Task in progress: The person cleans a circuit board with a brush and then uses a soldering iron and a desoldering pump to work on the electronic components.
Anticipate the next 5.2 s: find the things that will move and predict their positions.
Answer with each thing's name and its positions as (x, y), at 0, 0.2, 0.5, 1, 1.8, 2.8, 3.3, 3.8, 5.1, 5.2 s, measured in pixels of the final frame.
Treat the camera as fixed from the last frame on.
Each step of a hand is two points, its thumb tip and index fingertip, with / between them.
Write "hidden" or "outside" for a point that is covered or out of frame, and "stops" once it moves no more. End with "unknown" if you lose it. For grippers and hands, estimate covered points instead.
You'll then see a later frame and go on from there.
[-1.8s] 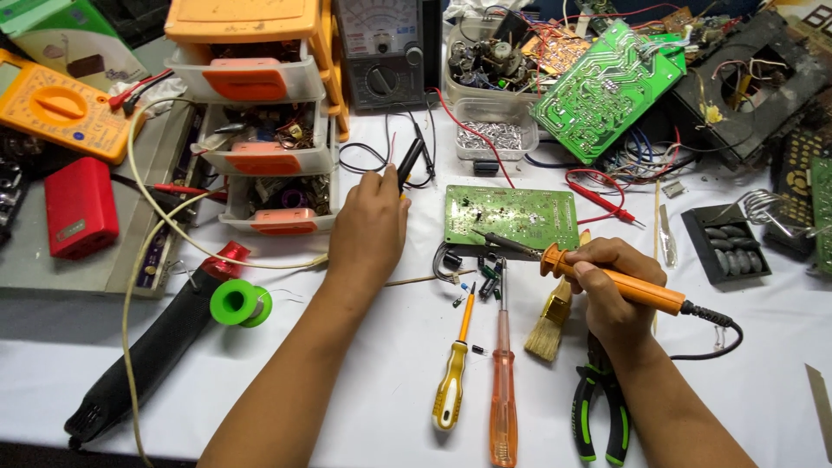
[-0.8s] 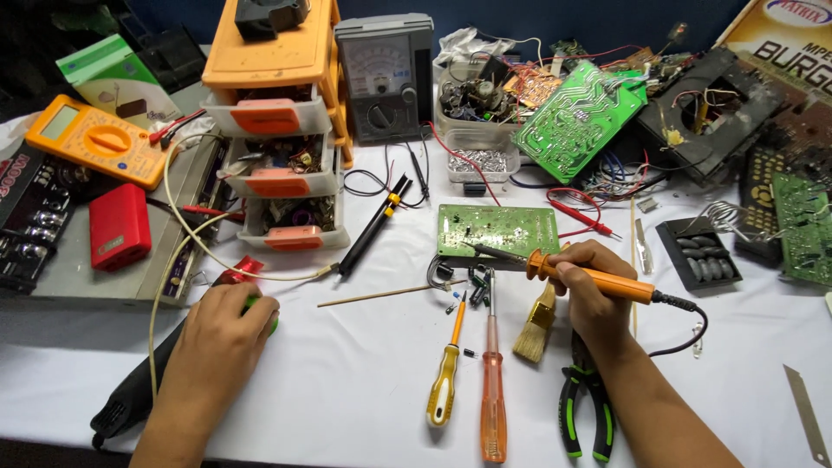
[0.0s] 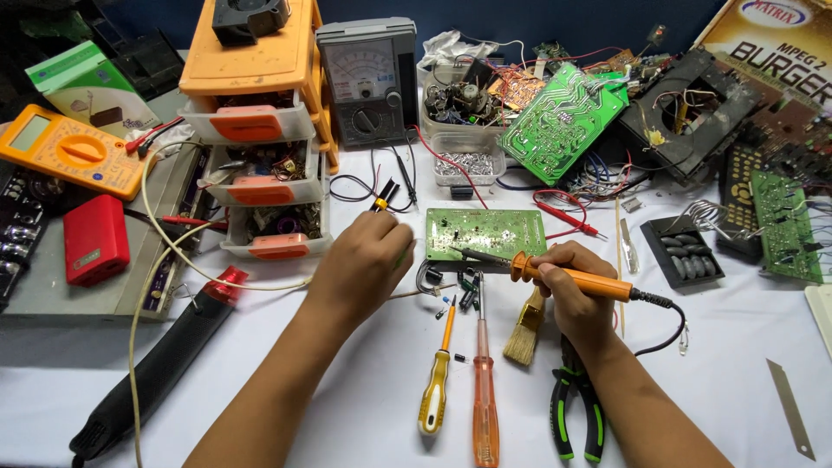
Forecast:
black and yellow desoldering pump: (373, 212) (373, 212) (373, 212) (373, 212) (373, 212) (373, 212) (356, 212) (367, 212) (356, 187) (355, 187)
green solder wire spool: (400, 257) hidden hidden hidden hidden hidden (371, 264) stops
left hand: (403, 245)/(403, 246) (412, 238)/(413, 242) (412, 240)/(411, 247) (419, 245)/(414, 250) (420, 246)/(415, 248) (374, 272)/(377, 268) (373, 223)/(371, 207) (371, 228)/(366, 218) (376, 206)/(371, 185) (377, 206)/(374, 185)

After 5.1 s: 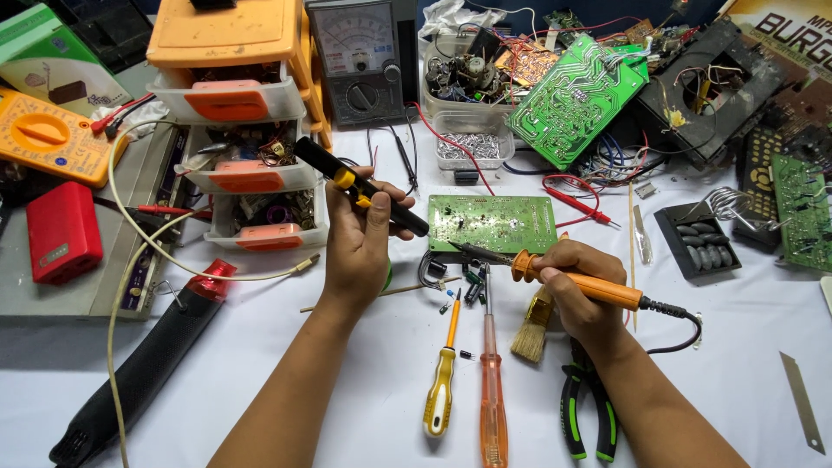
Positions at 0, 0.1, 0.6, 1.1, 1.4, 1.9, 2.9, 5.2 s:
black and yellow desoldering pump: (364, 190) (364, 190) (372, 190) (372, 190) (376, 191) (379, 190) (382, 191) hidden
left hand: (377, 197)/(372, 174) (379, 198)/(375, 174) (388, 198)/(384, 175) (386, 198)/(385, 177) (391, 198)/(389, 178) stops

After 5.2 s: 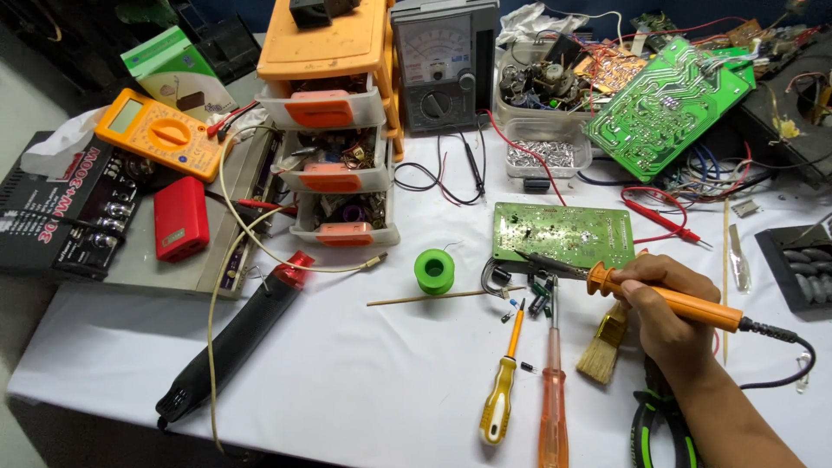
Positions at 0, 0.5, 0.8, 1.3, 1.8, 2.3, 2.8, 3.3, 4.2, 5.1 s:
black and yellow desoldering pump: hidden hidden hidden (435, 179) (464, 197) stops

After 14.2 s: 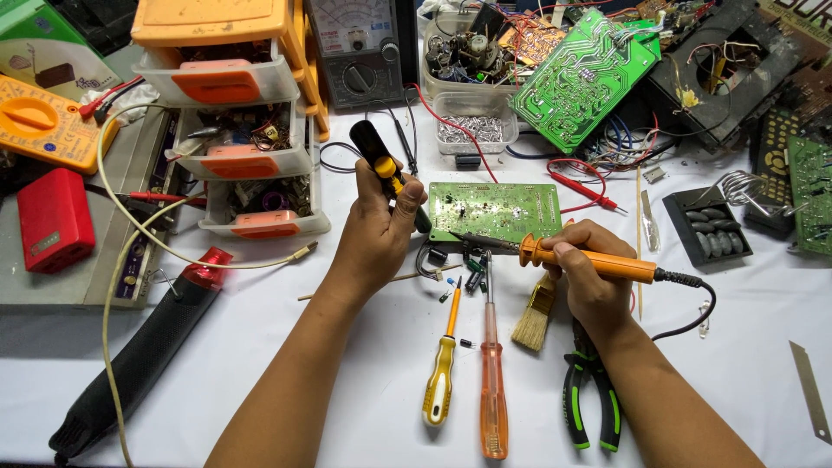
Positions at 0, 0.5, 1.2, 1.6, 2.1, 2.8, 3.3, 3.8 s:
black and yellow desoldering pump: (393, 179) (393, 179) (392, 179) (393, 178) (392, 178) (390, 178) (370, 171) (403, 157)
left hand: (410, 182)/(399, 169) (410, 182)/(399, 169) (410, 182)/(399, 169) (410, 182)/(399, 169) (411, 183)/(400, 169) (409, 181)/(398, 167) (389, 177)/(380, 150) (421, 162)/(416, 138)

